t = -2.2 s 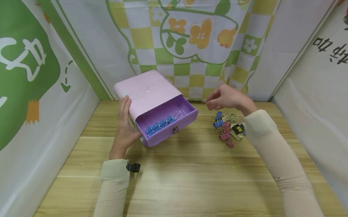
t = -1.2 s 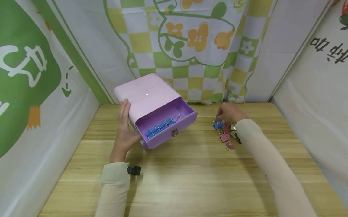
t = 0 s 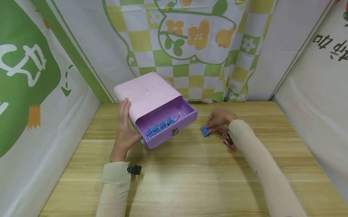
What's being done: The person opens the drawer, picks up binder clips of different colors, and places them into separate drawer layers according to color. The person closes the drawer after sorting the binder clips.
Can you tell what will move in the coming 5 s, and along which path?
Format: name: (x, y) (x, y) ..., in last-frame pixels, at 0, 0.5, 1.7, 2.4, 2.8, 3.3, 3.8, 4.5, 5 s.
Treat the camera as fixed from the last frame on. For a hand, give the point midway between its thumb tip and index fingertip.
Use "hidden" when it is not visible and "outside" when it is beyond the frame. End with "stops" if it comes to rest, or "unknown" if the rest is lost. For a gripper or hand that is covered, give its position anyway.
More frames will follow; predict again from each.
blue binder clip: (205, 131) (197, 126) (186, 106) (176, 116) stops
right hand: (201, 127) (195, 122) (184, 99) (173, 109) (174, 111) (181, 101) (205, 97) (217, 110) (215, 115)

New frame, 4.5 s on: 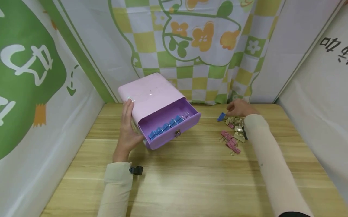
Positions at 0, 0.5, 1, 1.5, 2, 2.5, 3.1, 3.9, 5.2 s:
blue binder clip: (221, 117) (221, 117) (219, 115) (219, 122) (215, 125) (209, 127) (205, 103) (188, 99) (181, 114)
right hand: (220, 112) (218, 117) (217, 115) (214, 110) (212, 117) (207, 123) (205, 101) (186, 97) (177, 108)

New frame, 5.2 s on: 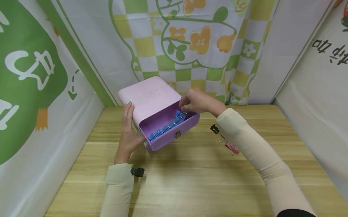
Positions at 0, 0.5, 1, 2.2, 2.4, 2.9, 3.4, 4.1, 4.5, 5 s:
blue binder clip: hidden hidden (250, 135) (250, 135) (250, 137) (247, 143) (244, 146) (224, 120) (190, 106) (165, 112)
right hand: (176, 109) (177, 107) (201, 96) (241, 131) (241, 134) (242, 140) (241, 144) (222, 119) (190, 106) (165, 112)

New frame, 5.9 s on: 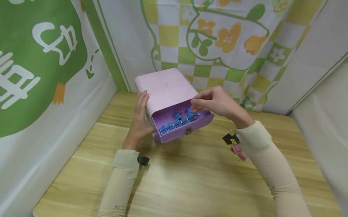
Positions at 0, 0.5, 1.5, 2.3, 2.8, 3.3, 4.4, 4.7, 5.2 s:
purple plastic drawer: (182, 123) (182, 123) (181, 120) (176, 110) stops
light blue plastic drawer: hidden hidden hidden (168, 124) (168, 124) (173, 122) (177, 127) (179, 132) (180, 132)
right hand: (187, 104) (194, 132) (180, 129) (173, 117) (173, 120) (171, 126) (177, 138) (181, 146) (198, 150)

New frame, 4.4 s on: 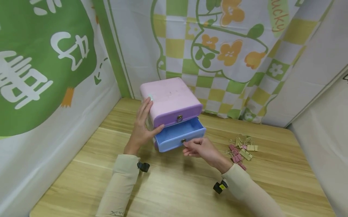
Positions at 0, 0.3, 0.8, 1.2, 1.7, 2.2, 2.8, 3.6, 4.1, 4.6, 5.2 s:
pink binder clip: (243, 166) (243, 166) (243, 166) (243, 166) (243, 165) (240, 170) (233, 149) (187, 133) (168, 142) (166, 145) (168, 147)
right hand: (179, 145) (183, 152) (199, 157) (226, 147) (235, 162) (235, 165) (229, 148) (184, 131) (166, 139) (164, 142) (177, 135)

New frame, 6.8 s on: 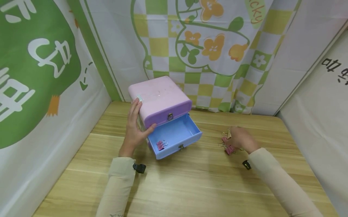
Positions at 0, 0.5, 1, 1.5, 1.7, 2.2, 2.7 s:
pink binder clip: (231, 150) (230, 150) (230, 149) (227, 149) (224, 147) (218, 137) (207, 127)
right hand: (221, 140) (221, 145) (225, 147) (223, 147) (219, 146) (213, 137) (203, 127)

